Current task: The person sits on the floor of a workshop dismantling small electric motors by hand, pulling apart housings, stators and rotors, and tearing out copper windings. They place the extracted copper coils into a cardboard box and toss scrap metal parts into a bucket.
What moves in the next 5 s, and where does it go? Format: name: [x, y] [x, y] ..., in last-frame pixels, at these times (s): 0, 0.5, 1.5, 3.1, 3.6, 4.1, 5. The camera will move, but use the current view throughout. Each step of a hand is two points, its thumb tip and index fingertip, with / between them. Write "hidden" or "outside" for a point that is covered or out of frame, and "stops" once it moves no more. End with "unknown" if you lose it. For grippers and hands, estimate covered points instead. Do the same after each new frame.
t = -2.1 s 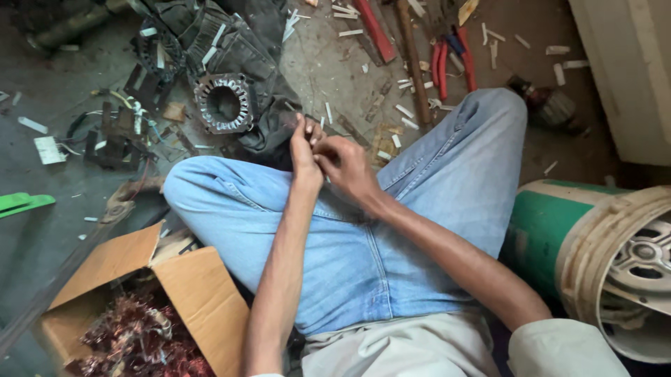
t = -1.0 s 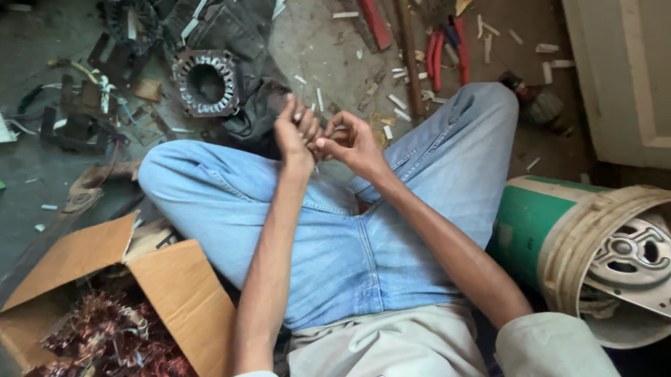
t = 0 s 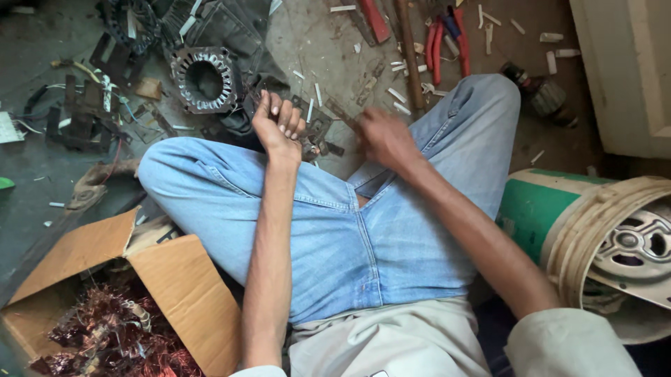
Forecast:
handful of small metal bits: [283, 124] [282, 124] [313, 128] hidden hidden hidden hidden
left hand: [261, 91]/[275, 112] [263, 92]/[277, 114] [299, 94]/[306, 114] unknown
right hand: [364, 143]/[365, 129] [358, 154]/[356, 148] [312, 134]/[316, 129] [326, 77]/[328, 74] [327, 79]/[329, 75] [349, 58]/[350, 60] [354, 81]/[357, 80]

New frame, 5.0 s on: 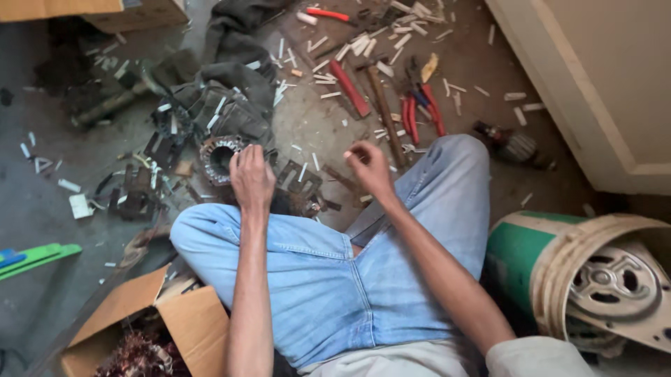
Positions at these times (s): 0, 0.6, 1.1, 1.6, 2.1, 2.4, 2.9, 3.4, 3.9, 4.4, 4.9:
slotted steel stator core: [222, 159] [219, 160] [202, 153] [196, 156] [195, 139] [194, 139] [200, 141] [240, 151] [237, 154] [236, 147] hidden
left hand: [265, 164]/[262, 150] [276, 175]/[267, 155] [260, 176]/[250, 159] [260, 172]/[253, 159] [256, 169]/[244, 155] [262, 166]/[248, 154] [279, 164]/[258, 146] [299, 164]/[278, 145] [265, 161]/[206, 158] [254, 146]/[200, 152] unknown
right hand: [345, 154]/[348, 152] [323, 203]/[327, 187] [307, 202]/[315, 181] [311, 198]/[318, 184] [308, 201]/[316, 193] [310, 202]/[315, 191] [312, 201]/[313, 184] [329, 204]/[336, 190] [336, 198]/[335, 191] [330, 198]/[332, 191] [308, 196]/[312, 173]

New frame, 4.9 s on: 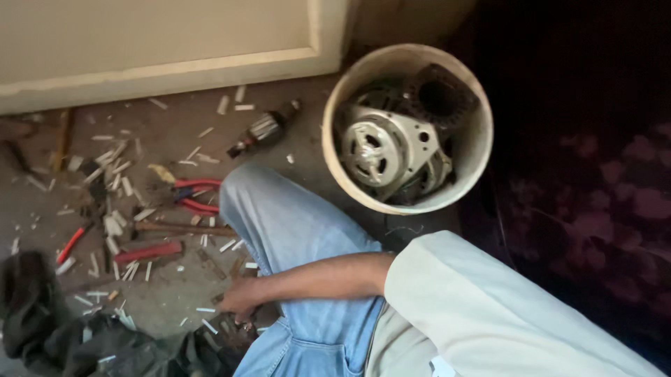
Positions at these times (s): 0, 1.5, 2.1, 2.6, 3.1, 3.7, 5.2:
right hand: [235, 336]/[218, 319] [242, 310]/[237, 301] [240, 321]/[227, 311] [247, 320]/[238, 311] [236, 278]/[209, 263] [251, 337]/[229, 346] [205, 300]/[203, 289]

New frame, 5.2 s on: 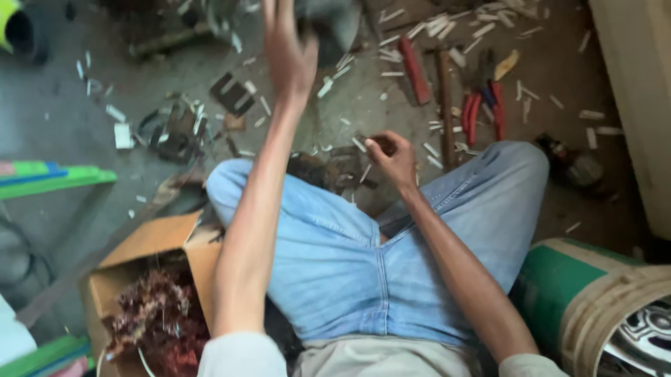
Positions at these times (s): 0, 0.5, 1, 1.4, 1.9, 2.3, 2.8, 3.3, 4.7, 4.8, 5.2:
dark grey cloth: [325, 26] [373, 74] [518, 53] [441, 191] [453, 181] hidden hidden hidden hidden hidden hidden
stack of flat steel lamination plates: [325, 171] [325, 171] [325, 171] [325, 171] [325, 171] [325, 171] [302, 165] [325, 144] [371, 143] [369, 155] [354, 175]
left hand: [305, 38]/outside [382, 179]/[362, 146] [289, 261]/[250, 245] [385, 237]/[393, 199] [379, 262]/[384, 226] [223, 283]/[142, 259] [239, 259]/[172, 239] [239, 259]/[173, 239] [356, 161]/[340, 137] [348, 156]/[355, 139] [288, 163]/[336, 142]
right hand: [367, 141]/[373, 134] [376, 103]/[416, 45] outside [483, 217]/[472, 194] [513, 201]/[509, 169] [409, 104]/[435, 25] [304, 180]/[275, 166] [321, 156]/[309, 132] [381, 150]/[390, 131] [377, 158]/[378, 137] [361, 173]/[356, 162]

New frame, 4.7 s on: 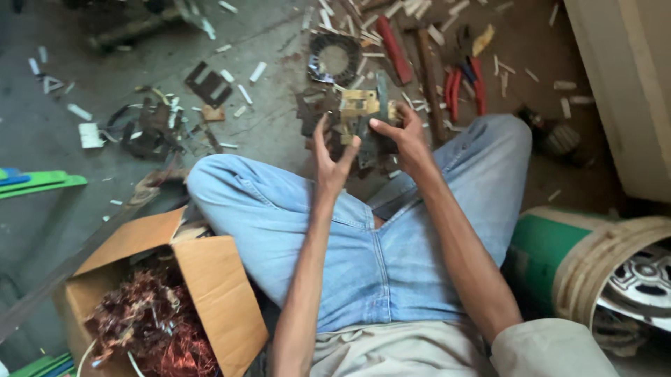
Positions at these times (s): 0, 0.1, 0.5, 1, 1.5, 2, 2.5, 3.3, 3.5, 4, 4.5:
stack of flat steel lamination plates: [362, 120] [361, 133] [348, 152] [354, 150] [361, 146] [574, 177] outside hidden hidden hidden hidden
bunch of loose steel lamination plates: [315, 113] [315, 113] [315, 113] [315, 113] [315, 113] [315, 113] [315, 113] [315, 113] [315, 113] [363, 148] [369, 150]
left hand: [349, 138]/[330, 115] [340, 134]/[344, 118] [278, 144]/[327, 120] [284, 143]/[333, 122] [296, 138]/[340, 123] [286, 133]/[320, 131] [280, 137]/[309, 137] [285, 139]/[311, 132] [267, 148]/[293, 133] [285, 132]/[313, 119] [359, 144]/[366, 136]
right hand: [373, 126]/[380, 108] [370, 134]/[368, 114] [355, 150]/[349, 139] [364, 145]/[363, 140] [358, 151]/[361, 137] [532, 215]/[545, 180] outside [532, 237]/[539, 220] [402, 151]/[409, 147] [387, 165]/[396, 130] [378, 141]/[380, 134]

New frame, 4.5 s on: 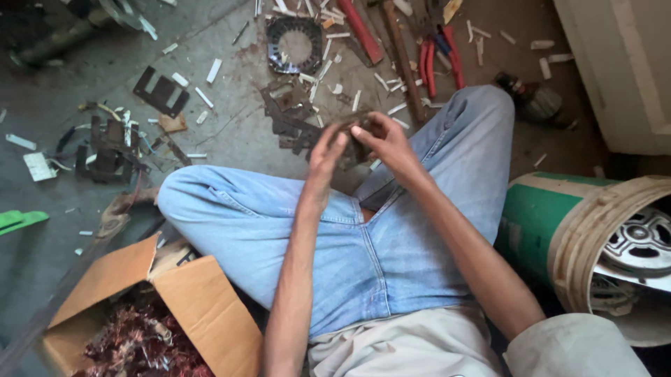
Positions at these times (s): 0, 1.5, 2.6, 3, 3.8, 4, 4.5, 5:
bunch of loose steel lamination plates: [348, 138] [279, 143] [309, 131] [245, 144] [244, 137] [247, 138] [276, 130] [261, 133]
left hand: [337, 138]/[343, 126] [258, 147]/[260, 129] [310, 135]/[306, 124] [245, 141]/[236, 133] [230, 139]/[222, 127] [230, 138]/[223, 126] [269, 129]/[265, 121] [248, 133]/[244, 126]
right hand: [357, 131]/[357, 122] [326, 155]/[338, 121] [331, 144]/[329, 112] [349, 116]/[346, 110] [290, 141]/[279, 101] [290, 141]/[292, 111] [338, 105]/[337, 94] [317, 116]/[313, 113]

